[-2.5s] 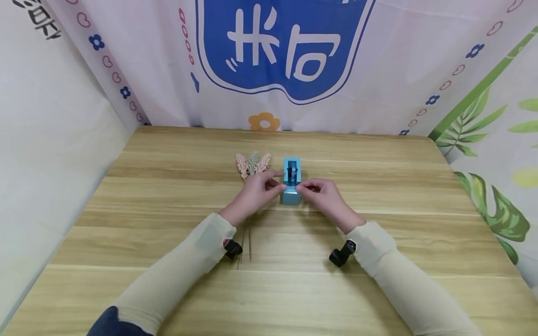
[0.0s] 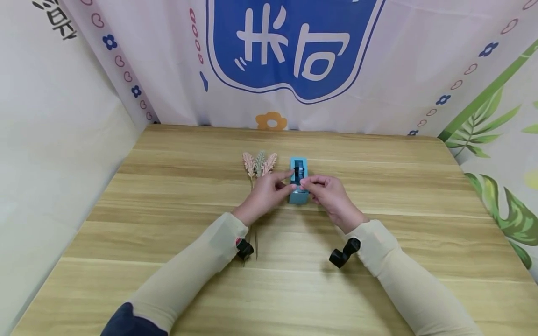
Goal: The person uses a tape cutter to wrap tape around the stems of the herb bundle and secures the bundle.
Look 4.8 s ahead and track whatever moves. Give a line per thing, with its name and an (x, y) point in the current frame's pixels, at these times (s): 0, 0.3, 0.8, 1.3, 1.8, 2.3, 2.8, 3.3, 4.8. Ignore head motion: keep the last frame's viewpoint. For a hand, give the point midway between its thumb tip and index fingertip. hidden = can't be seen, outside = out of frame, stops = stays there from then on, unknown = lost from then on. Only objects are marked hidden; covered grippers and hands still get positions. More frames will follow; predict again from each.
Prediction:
right hand: (293, 182) (295, 185) (294, 189) (294, 194) (295, 199) (294, 206) (295, 210) (296, 215) (295, 227)

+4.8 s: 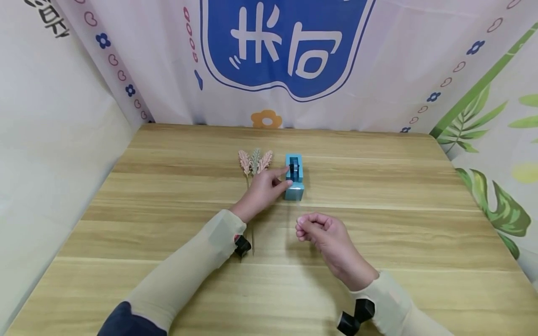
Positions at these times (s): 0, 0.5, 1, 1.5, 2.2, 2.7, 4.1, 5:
bundle of pink and green herb sprigs: (251, 179) (251, 179) (251, 179) (255, 189) (254, 189) (245, 177) (251, 217) (296, 213)
left hand: (284, 174) (284, 174) (262, 176) (244, 208) (241, 208) (225, 193) (207, 231) (255, 217)

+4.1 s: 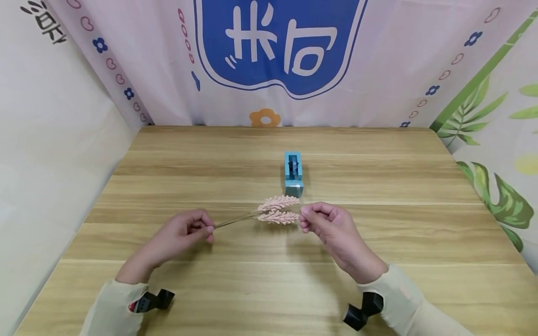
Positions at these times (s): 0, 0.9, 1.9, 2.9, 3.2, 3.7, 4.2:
bundle of pink and green herb sprigs: (249, 216) (294, 211) (326, 209) stops
left hand: (206, 231) (254, 216) (283, 212) stops

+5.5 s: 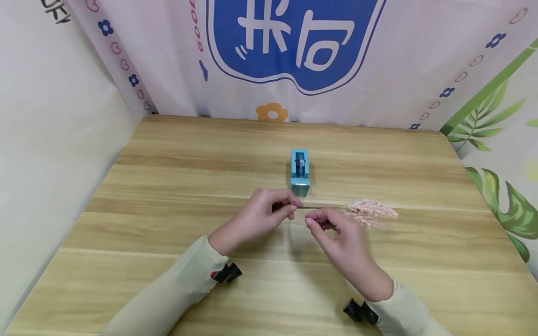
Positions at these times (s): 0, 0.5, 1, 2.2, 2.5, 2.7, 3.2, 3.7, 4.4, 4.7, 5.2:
bundle of pink and green herb sprigs: (332, 207) (332, 211) (332, 212) (330, 216) (329, 217) (329, 218) (330, 218) (330, 218) (332, 223) (330, 222) (328, 218)
right hand: (300, 220) (300, 211) (297, 210) (295, 216) stops

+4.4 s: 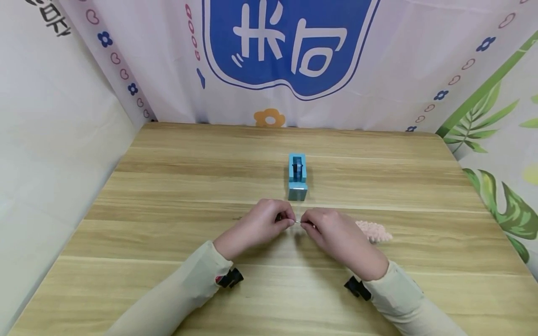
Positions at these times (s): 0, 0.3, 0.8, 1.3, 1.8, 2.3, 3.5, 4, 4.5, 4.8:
bundle of pink and green herb sprigs: (330, 226) (328, 226) (325, 221) (325, 221) (326, 220) (328, 220) (326, 220) (325, 216) stops

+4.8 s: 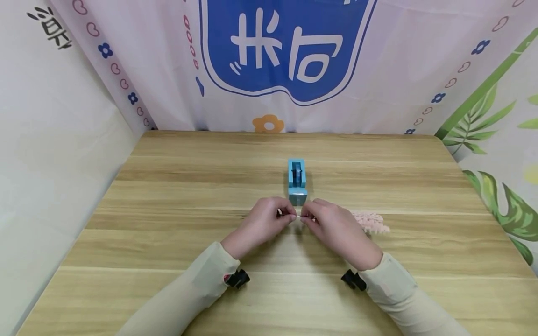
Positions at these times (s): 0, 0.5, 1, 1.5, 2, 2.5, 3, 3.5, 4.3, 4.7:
bundle of pink and green herb sprigs: (326, 219) (325, 219) (324, 216) (324, 215) (323, 213) (324, 214) (322, 213) (321, 209) stops
left hand: (288, 218) (288, 217) (288, 216) (289, 216) (289, 215) (289, 213) (289, 211) (289, 211) (288, 208) (290, 206)
right hand: (295, 220) (295, 219) (296, 218) (295, 216) (296, 216) (295, 213) (295, 211) (294, 210) stops

